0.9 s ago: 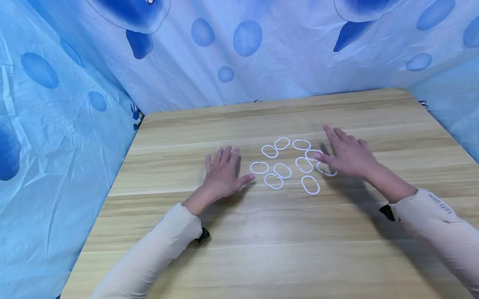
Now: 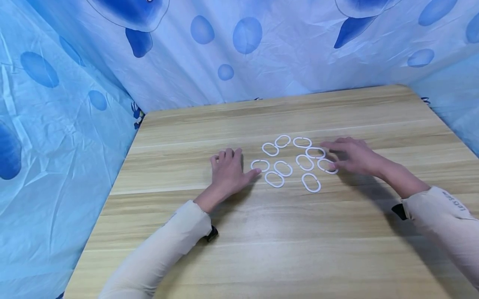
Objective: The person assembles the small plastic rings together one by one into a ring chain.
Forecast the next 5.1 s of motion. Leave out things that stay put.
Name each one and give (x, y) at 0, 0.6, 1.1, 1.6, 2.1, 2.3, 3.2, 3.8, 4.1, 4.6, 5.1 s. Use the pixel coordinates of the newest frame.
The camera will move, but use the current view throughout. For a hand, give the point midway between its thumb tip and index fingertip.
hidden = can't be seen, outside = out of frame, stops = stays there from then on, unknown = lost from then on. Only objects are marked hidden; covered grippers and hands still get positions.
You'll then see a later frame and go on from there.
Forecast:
white plastic oval ring: (260, 166) (260, 166) (261, 166) (258, 165) (259, 163) (258, 163) (258, 160) (260, 159) (262, 158) (267, 158) (270, 158)
white plastic oval ring: (327, 166) (327, 167) (326, 166) (327, 166) (329, 165) (329, 164) (327, 163) (322, 156) (318, 152) (311, 149) (296, 148)
left hand: (246, 161) (255, 166) (257, 166) (254, 166) (256, 164) (257, 163) (257, 161) (258, 159) (260, 157) (265, 158) (268, 157)
right hand: (323, 156) (321, 165) (322, 167) (322, 168) (323, 166) (323, 166) (321, 165) (316, 157) (312, 153) (305, 149) (291, 147)

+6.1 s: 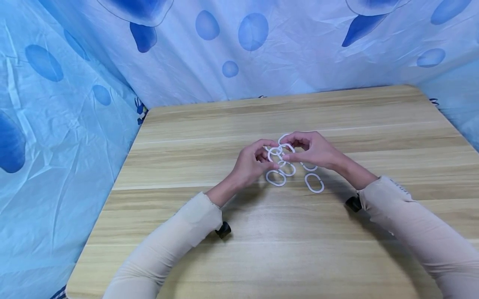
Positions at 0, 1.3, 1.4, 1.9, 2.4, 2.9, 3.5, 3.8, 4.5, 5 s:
white plastic oval ring: (287, 152) (284, 153) (284, 153) (284, 154) (281, 155) (275, 150) stops
left hand: (275, 156) (272, 153) (272, 154) (272, 156) (273, 155) (267, 150) stops
right hand: (279, 151) (278, 152) (277, 153) (278, 153) (278, 154) (293, 150) (310, 143) (317, 151) stops

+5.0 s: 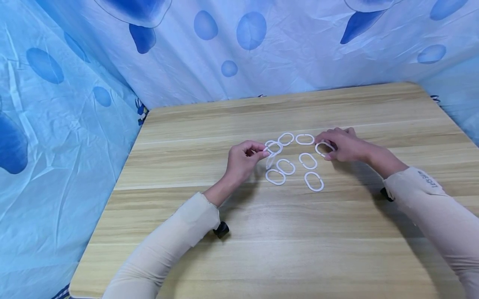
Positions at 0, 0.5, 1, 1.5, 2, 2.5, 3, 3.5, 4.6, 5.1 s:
white plastic oval ring: (324, 149) (324, 152) (314, 146) (303, 141) (290, 139) (281, 141) (277, 144) (277, 149) stops
right hand: (318, 151) (317, 153) (307, 146) (296, 142) (284, 140) (275, 143) (271, 147) (271, 151) (271, 151) (268, 153)

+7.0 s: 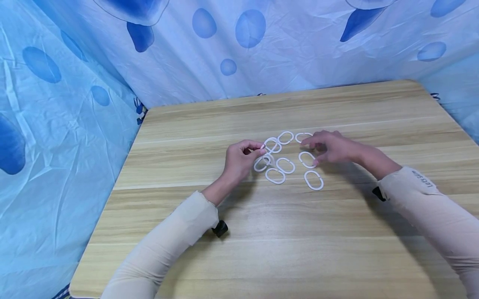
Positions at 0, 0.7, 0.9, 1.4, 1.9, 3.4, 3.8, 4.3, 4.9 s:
white plastic oval ring: (308, 159) (308, 159) (309, 158) (307, 158) (305, 152) (282, 141) (273, 142) (272, 146) (273, 150)
right hand: (304, 156) (304, 161) (305, 161) (302, 161) (300, 153) (279, 142) (270, 144) (269, 149) (269, 154)

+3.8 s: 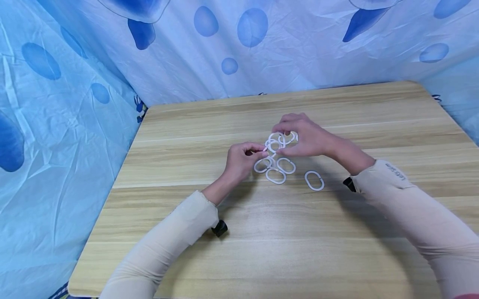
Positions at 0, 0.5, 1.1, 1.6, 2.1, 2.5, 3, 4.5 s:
white plastic oval ring: (271, 147) (272, 149) (273, 152) (272, 147) (272, 151) (270, 156) stops
right hand: (271, 144) (271, 149) (271, 154) (274, 149) (273, 148) (272, 147) (269, 145) (301, 137)

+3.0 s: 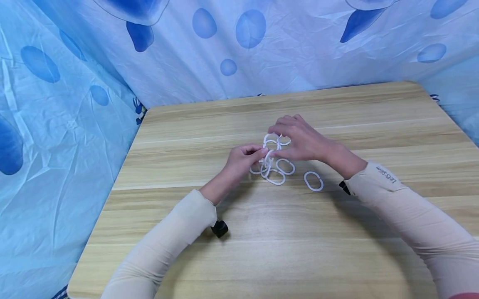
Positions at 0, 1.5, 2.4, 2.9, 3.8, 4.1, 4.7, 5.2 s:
white plastic oval ring: (303, 138) (303, 138) (304, 139) (306, 133) (296, 127) (291, 125) (279, 127) (269, 133)
right hand: (267, 145) (300, 138) (298, 141) (305, 128) (294, 120) (289, 119) (276, 121) (266, 128)

